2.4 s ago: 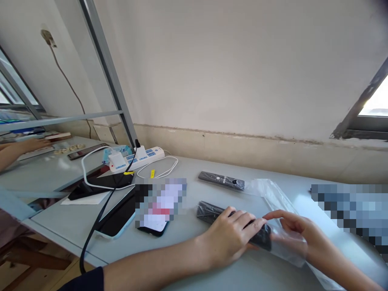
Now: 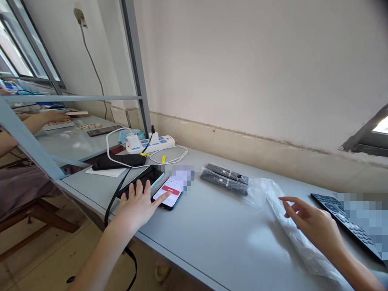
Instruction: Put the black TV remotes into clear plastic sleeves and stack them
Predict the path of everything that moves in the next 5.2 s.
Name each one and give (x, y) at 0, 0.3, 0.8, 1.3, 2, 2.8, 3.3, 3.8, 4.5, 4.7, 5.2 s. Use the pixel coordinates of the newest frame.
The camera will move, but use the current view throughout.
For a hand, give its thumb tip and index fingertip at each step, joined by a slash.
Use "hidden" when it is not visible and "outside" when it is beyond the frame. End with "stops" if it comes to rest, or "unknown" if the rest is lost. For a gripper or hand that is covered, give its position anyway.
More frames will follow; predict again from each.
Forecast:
black TV remote: (346, 222) (346, 222) (346, 222) (346, 222) (351, 229) (330, 215) (325, 218) (314, 208) (299, 195) (302, 194) (303, 193)
clear plastic sleeve: (297, 234) (297, 234) (297, 234) (297, 234) (297, 234) (297, 234) (315, 240) (288, 153) (229, 204) (229, 207) (230, 211)
left hand: (163, 194)/(144, 181) (158, 194)/(146, 182) (154, 189)/(147, 177) (238, 255)/(236, 213) (250, 216)/(243, 187) (248, 189)/(250, 177) (303, 226)/(297, 232) (277, 165)/(278, 160) (238, 218)/(235, 218) (256, 246)/(247, 208) (170, 175)/(151, 162)
right hand: (281, 202)/(276, 203) (281, 202)/(276, 205) (285, 205)/(274, 204) (308, 200)/(300, 196) (309, 208)/(313, 202) (306, 204)/(303, 194) (310, 203)/(314, 205) unknown

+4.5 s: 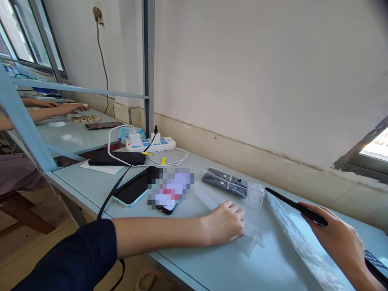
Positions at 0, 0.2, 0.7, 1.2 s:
left hand: (236, 227)/(234, 227) (256, 257)/(247, 217) (171, 178)/(152, 163) (195, 186)/(178, 165)

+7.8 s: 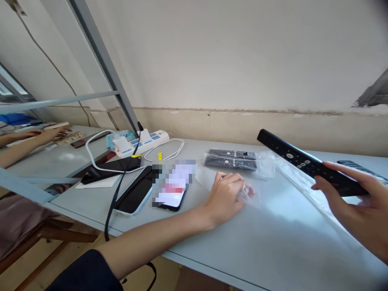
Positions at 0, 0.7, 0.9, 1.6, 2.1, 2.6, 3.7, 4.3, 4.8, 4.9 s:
black TV remote: (310, 165) (300, 192) (307, 193) (298, 197) (292, 201) (288, 206) (276, 191) (278, 200) (267, 199) (275, 189)
clear plastic sleeve: (227, 184) (220, 183) (220, 183) (222, 191) (224, 193) (227, 196) (226, 182) (237, 189) (241, 193) (249, 186)
left hand: (247, 195)/(250, 197) (251, 202)/(248, 195) (256, 209)/(250, 194) (254, 217)/(244, 196) (256, 217)/(247, 198) (254, 219)/(249, 198) (245, 197)/(238, 181) (261, 206)/(255, 184) (259, 204)/(262, 186) (248, 192)/(252, 175)
right hand: (316, 173)/(319, 167) (333, 169)/(331, 175) (330, 173)/(329, 179) (310, 187)/(320, 192) (299, 199)/(307, 198) (290, 215)/(296, 209) (308, 190)/(291, 191) (298, 209)/(264, 183) (289, 203)/(259, 191) (302, 185)/(271, 179)

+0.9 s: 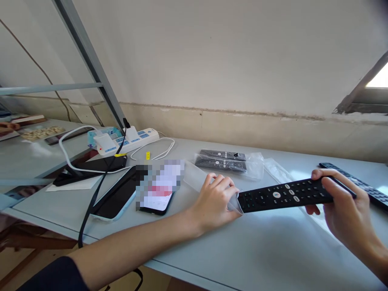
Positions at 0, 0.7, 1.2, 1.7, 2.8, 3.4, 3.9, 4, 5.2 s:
black TV remote: (291, 195) (283, 199) (278, 202) (273, 208) (263, 193) (264, 202) (254, 201) (262, 191) (237, 199)
clear plastic sleeve: (209, 184) (211, 193) (213, 195) (216, 197) (216, 183) (226, 191) (230, 195) (237, 187) (248, 201)
left hand: (243, 211)/(238, 196) (242, 218)/(233, 198) (243, 219)/(236, 200) (241, 220)/(237, 199) (234, 199)/(228, 182) (248, 207)/(244, 186) (247, 205)/(249, 188) (236, 194)/(241, 177) (242, 207)/(253, 188)
right hand: (312, 176)/(311, 182) (294, 190)/(303, 194) (284, 201)/(291, 200) (275, 217)/(281, 211) (292, 192)/(277, 193) (283, 211)/(252, 185) (275, 206)/(247, 192) (287, 188)/(259, 181) (273, 201)/(255, 192)

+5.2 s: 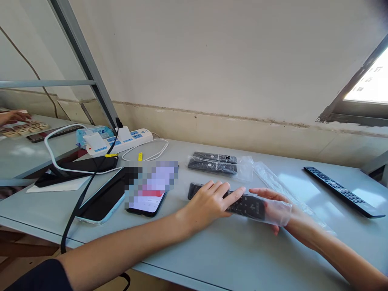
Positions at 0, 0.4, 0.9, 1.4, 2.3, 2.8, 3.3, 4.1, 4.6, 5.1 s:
black TV remote: (227, 200) (222, 203) (218, 196) (214, 179) (212, 171) stops
black TV remote: (342, 191) (342, 191) (342, 191) (342, 191) (329, 186) (317, 185) (305, 184) (287, 186) (282, 181) (283, 169)
clear plastic sleeve: (238, 203) (236, 207) (232, 199) (222, 181) (221, 172) stops
clear plastic sleeve: (288, 194) (288, 194) (288, 194) (288, 194) (288, 194) (305, 211) (255, 141) (224, 171) (210, 176) (212, 179)
left hand: (232, 208)/(242, 190) (237, 216)/(245, 194) (232, 204)/(243, 187) (212, 191)/(226, 177) (234, 185)/(233, 170) (290, 204)/(284, 207) (247, 146)/(253, 141) (228, 184)/(231, 190) (226, 184)/(232, 188) (223, 184)/(225, 193)
right hand: (259, 202)/(245, 194) (250, 205)/(244, 201) (254, 201)/(260, 220) (265, 186)/(251, 183) (328, 179)/(319, 183) unknown

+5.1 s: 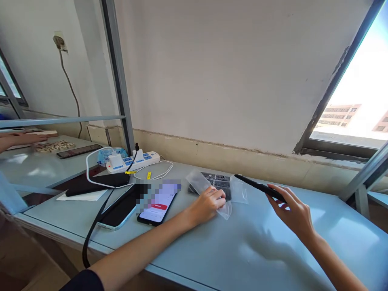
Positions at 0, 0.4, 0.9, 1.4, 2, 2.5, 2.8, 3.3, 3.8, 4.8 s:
black TV remote: (261, 188) (255, 194) (258, 193) (272, 194) (268, 199) (262, 205) (258, 209) (236, 216) (235, 215) (239, 202)
clear plastic sleeve: (208, 192) (210, 196) (211, 197) (206, 192) (209, 187) (204, 199) (201, 199) (200, 199) (207, 198) (214, 189)
left hand: (217, 200)/(219, 208) (222, 206)/(226, 212) (221, 211)/(227, 216) (223, 204)/(225, 203) (227, 199)/(227, 197) (231, 222)/(228, 209) (233, 223)/(228, 208) (235, 221)/(229, 208) (234, 220)/(233, 206) (231, 210)/(225, 191)
right hand: (269, 192)/(263, 185) (263, 207)/(250, 198) (259, 208)/(258, 193) (273, 198)/(291, 192) (283, 189)/(281, 191) (272, 192)/(272, 195) (273, 204)/(266, 202) (241, 224)/(236, 210) (247, 217)/(239, 212) (263, 196)/(248, 199)

